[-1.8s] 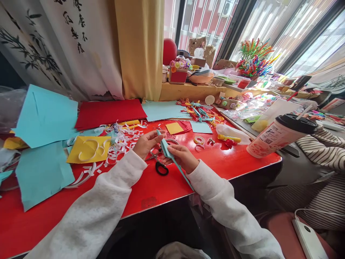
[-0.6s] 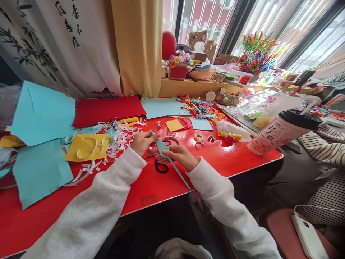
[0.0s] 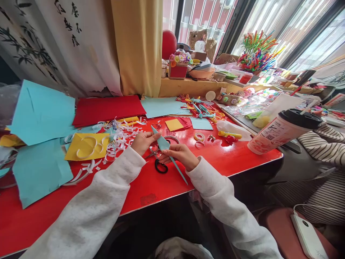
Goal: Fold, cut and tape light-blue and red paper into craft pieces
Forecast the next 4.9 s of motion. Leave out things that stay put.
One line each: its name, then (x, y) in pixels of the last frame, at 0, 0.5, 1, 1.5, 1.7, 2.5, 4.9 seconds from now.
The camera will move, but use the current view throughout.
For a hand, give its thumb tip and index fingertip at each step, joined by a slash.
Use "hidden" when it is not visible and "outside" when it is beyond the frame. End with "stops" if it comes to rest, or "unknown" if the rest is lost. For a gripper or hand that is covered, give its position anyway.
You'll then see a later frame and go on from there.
light-blue paper spear-shaped piece: (167, 150) (165, 150) (166, 153) (166, 163) (167, 161) (168, 160) hidden

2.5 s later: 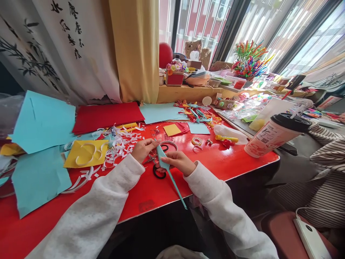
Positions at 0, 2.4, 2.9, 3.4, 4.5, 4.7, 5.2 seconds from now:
light-blue paper spear-shaped piece: (166, 165) hidden hidden hidden (156, 159) (152, 160) (159, 157)

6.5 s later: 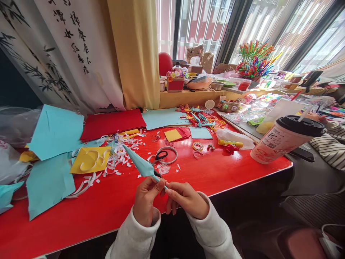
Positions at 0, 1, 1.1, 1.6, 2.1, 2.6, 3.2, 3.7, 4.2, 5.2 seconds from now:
light-blue paper spear-shaped piece: (151, 173) (153, 173) (153, 174) (145, 171) (162, 151) (174, 155) (161, 162) (167, 157) (173, 164) (170, 154)
left hand: (164, 181)/(165, 183) (166, 181)/(168, 182) (165, 181)/(167, 181) (155, 177)/(156, 181) (153, 170)/(155, 167) (170, 179)/(171, 176) (166, 180)/(170, 183) (168, 183)/(173, 186) (169, 183)/(173, 194) (167, 185)/(171, 182)
right hand: (168, 190)/(164, 197) (167, 190)/(165, 197) (167, 191)/(165, 198) (156, 185)/(150, 202) (163, 171)/(160, 176) (166, 172)/(161, 175) (160, 175)/(152, 176) (163, 175)/(157, 174) (164, 178)/(158, 180) (170, 173)/(160, 176)

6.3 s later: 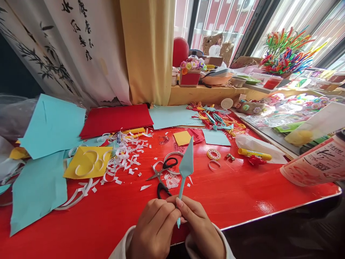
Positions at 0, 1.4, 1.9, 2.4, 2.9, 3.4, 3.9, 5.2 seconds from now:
light-blue paper spear-shaped piece: (184, 174) (178, 177) (173, 182) (190, 174) (174, 174) (184, 178) (190, 183) (179, 177)
left hand: (174, 215)/(184, 214) (169, 223)/(178, 232) (159, 219)/(167, 228) (181, 232)/(181, 214) (178, 226)/(183, 224) (172, 212)/(176, 217) (164, 198)/(163, 200) (166, 211)/(170, 203)
right hand: (178, 201)/(166, 199) (172, 206)/(172, 222) (164, 210)/(161, 218) (179, 199)/(175, 208) (177, 203)/(175, 219) (178, 200)/(175, 214) (171, 205)/(166, 212) (178, 196)/(171, 189)

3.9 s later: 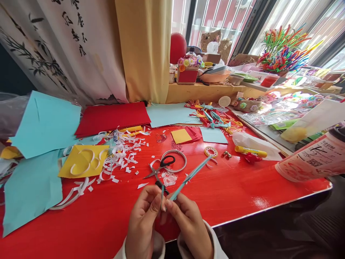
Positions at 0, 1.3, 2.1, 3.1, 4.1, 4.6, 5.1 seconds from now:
light-blue paper spear-shaped piece: (186, 181) (176, 175) (179, 175) (179, 178) (173, 175) (205, 171) (200, 167)
left hand: (160, 195)/(159, 198) (163, 208)/(166, 200) (163, 208)/(167, 198) (165, 209)/(170, 197) (168, 214)/(170, 206) (173, 179)/(173, 162) (172, 150)/(171, 149)
right hand: (167, 203)/(163, 209) (175, 194)/(168, 187) (170, 197)/(166, 200) (171, 202)/(163, 193) (172, 204)/(169, 181) (205, 183)/(211, 167) (199, 183)/(203, 166)

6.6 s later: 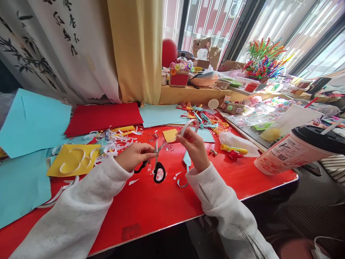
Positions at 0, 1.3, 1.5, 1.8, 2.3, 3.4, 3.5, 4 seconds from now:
short strip of clear tape: hidden (159, 141) (162, 142) (164, 144) (160, 148) (161, 152) (161, 153) (166, 148)
left hand: (159, 155)/(157, 157) (141, 138)/(142, 138) (147, 144)/(149, 137) (132, 140)/(136, 136) (157, 147)/(157, 145) (159, 151)/(159, 152) (157, 153)/(159, 151) (154, 148)/(157, 145)
right hand: (180, 136)/(178, 136) (167, 149)/(164, 155) (169, 149)/(166, 155) (171, 150)/(169, 154) (166, 154)/(160, 153) (165, 152)/(160, 153) (164, 151)/(159, 152) (173, 144)/(173, 125)

